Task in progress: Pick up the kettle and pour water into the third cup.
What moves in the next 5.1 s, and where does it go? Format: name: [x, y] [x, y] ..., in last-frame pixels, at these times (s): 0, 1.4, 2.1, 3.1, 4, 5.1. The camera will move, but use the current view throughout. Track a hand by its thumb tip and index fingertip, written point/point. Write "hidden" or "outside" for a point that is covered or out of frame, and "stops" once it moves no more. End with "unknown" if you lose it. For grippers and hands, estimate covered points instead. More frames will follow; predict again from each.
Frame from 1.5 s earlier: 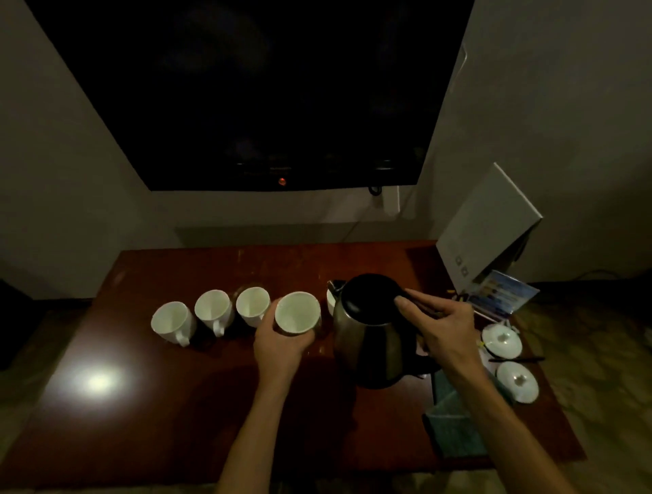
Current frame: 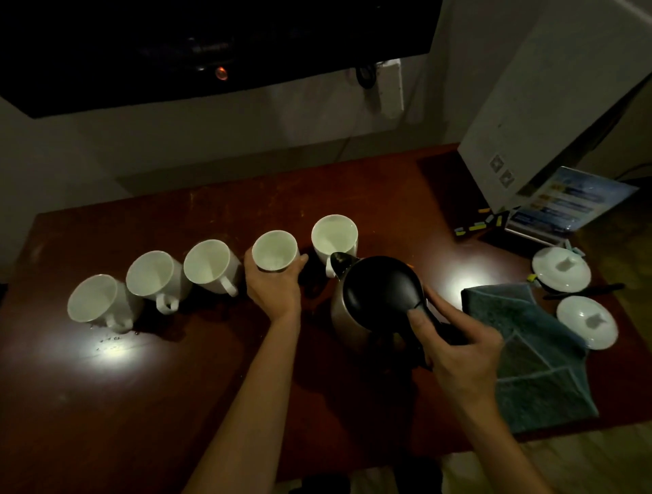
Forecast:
steel kettle with black lid and handle: [379, 311] [378, 311] [376, 308] [465, 330] hidden hidden
white ceramic mug: [275, 255] [146, 416] stops
white ceramic mug: [213, 267] [213, 267] [210, 264] [261, 269] [213, 103] [271, 135]
left hand: [306, 254]/[262, 244] [245, 290]/[181, 295] [237, 253]/[185, 265] [308, 307]/[236, 237] [273, 176]/[149, 8] [346, 190]/[226, 58]
right hand: [417, 317]/[431, 281] [409, 315]/[425, 281] [409, 313]/[422, 281] [571, 278]/[538, 216] unknown

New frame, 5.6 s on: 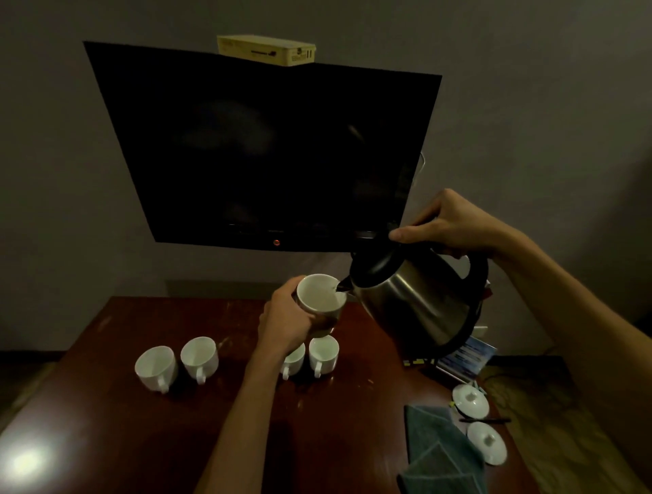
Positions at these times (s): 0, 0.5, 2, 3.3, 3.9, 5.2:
steel kettle with black lid and handle: [416, 298] [417, 299] [412, 300] [407, 301] stops
white ceramic mug: [321, 300] [322, 302] [322, 306] [316, 308] stops
left hand: [339, 321]/[313, 279] [341, 323]/[315, 282] [341, 327]/[317, 287] [335, 327]/[313, 289] stops
right hand: [395, 233]/[408, 246] [395, 236]/[405, 248] [389, 239]/[399, 249] [386, 242]/[392, 250] [382, 242]/[389, 250] [380, 244]/[389, 255]

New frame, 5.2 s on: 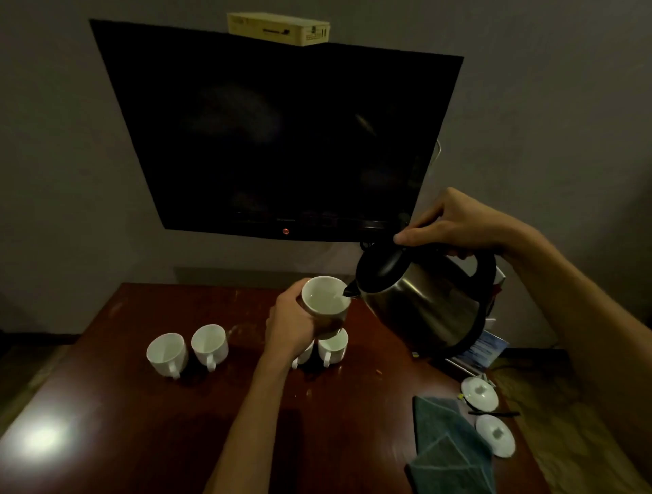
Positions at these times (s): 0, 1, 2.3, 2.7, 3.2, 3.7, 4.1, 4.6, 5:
steel kettle with black lid and handle: [422, 296] [418, 296] [416, 297] [412, 295] [407, 295] [408, 295] [407, 297] [405, 298] [399, 300]
white ceramic mug: [326, 301] [325, 302] [323, 304] [322, 304] [319, 305] [320, 308] [317, 308] [316, 312] [314, 313]
left hand: [347, 321]/[326, 284] [346, 320]/[322, 284] [346, 320]/[322, 286] [343, 321]/[319, 286] [339, 322]/[317, 288] [339, 323]/[317, 289] [337, 323]/[314, 290] [335, 327]/[316, 296] [332, 327]/[314, 298]
right hand: [399, 235]/[408, 246] [396, 237]/[402, 245] [393, 241]/[399, 247] [390, 239]/[394, 245] [384, 240]/[388, 246] [385, 242]/[388, 248] [383, 244]/[387, 249] [377, 241]/[384, 248] [374, 243]/[381, 251]

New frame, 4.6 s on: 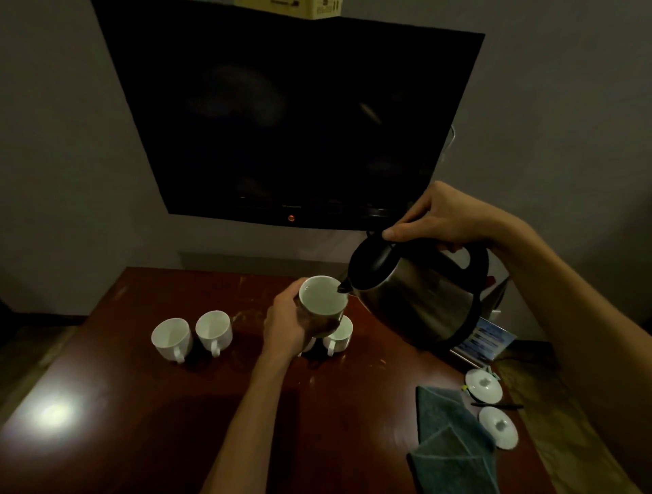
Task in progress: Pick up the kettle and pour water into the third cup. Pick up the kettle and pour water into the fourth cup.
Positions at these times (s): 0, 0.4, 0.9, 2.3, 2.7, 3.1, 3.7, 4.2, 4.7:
steel kettle with black lid and handle: [416, 290] [410, 292] [398, 296] [340, 398] [335, 393] [334, 392] [334, 391] [328, 389] [275, 393]
white ceramic mug: [322, 301] [320, 303] [317, 301] [281, 384] [269, 374] [268, 342] [269, 330] stops
left hand: [342, 317]/[322, 285] [339, 317]/[320, 287] [340, 316]/[319, 286] [299, 394]/[275, 371] [287, 380]/[261, 364] [288, 347]/[259, 336] [288, 335]/[257, 325] [262, 343]/[230, 336] [201, 384]/[174, 375]
right hand: [389, 229]/[395, 238] [386, 232]/[392, 240] [406, 236]/[398, 237] [363, 388]/[370, 375] [357, 390]/[366, 374] [360, 390]/[367, 373] [358, 392]/[367, 376] [347, 392]/[360, 376] [294, 389]/[308, 373]

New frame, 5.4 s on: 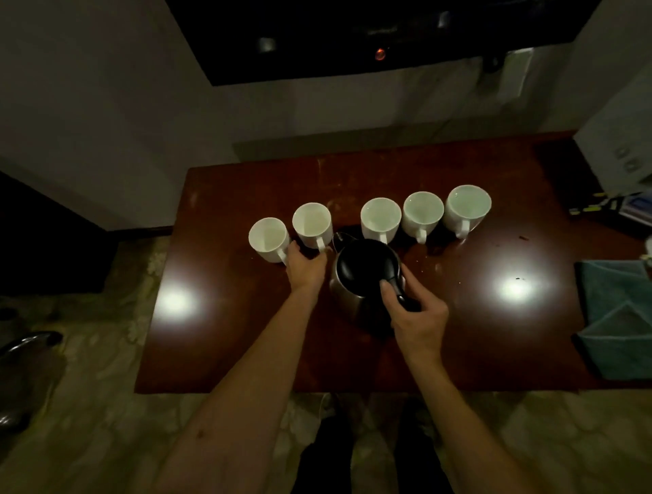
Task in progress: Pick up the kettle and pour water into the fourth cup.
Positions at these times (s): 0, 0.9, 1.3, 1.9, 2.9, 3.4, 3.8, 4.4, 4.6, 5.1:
steel kettle with black lid and handle: [366, 282] [368, 283] [390, 297] [409, 299] outside outside outside outside outside outside
white ceramic mug: [313, 225] [314, 237] [322, 253] [327, 250] [366, 189] [387, 221] [385, 227] [380, 225] [377, 226] [375, 230]
left hand: [330, 246]/[298, 239] [329, 243]/[294, 230] [349, 261]/[305, 243] [350, 262]/[316, 233] [410, 225]/[351, 150] [458, 270]/[379, 182] [459, 288]/[374, 183] [437, 279]/[362, 185] [432, 278]/[361, 187] [428, 281]/[360, 188]
right hand: [383, 285]/[401, 261] [391, 291]/[410, 265] [416, 304]/[435, 279] [443, 286]/[451, 264] unknown

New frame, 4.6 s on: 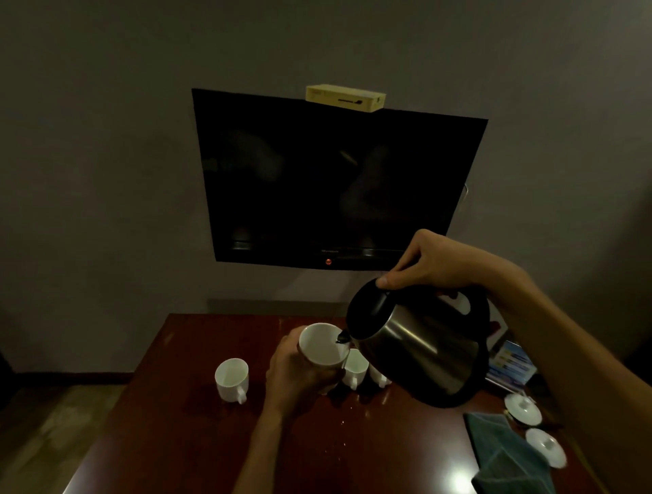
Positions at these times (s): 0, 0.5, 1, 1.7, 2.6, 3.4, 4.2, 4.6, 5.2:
steel kettle with black lid and handle: [419, 341] [418, 342] [417, 342] [415, 342] [411, 353] [429, 361] [424, 362] stops
white ceramic mug: [324, 349] [323, 351] [322, 350] [320, 351] [319, 360] [336, 367] stops
left hand: [347, 366]/[318, 328] [345, 369]/[317, 328] [346, 368]/[317, 327] [342, 368]/[313, 327] [343, 380]/[316, 336] [361, 385]/[335, 347] [357, 386]/[336, 350] [360, 388]/[338, 353] [358, 390]/[335, 349]
right hand: [379, 279]/[392, 288] [377, 278]/[391, 288] [376, 279]/[387, 290] [373, 280]/[389, 290] [368, 290]/[385, 299] [385, 298]/[399, 308] [382, 298]/[401, 312] stops

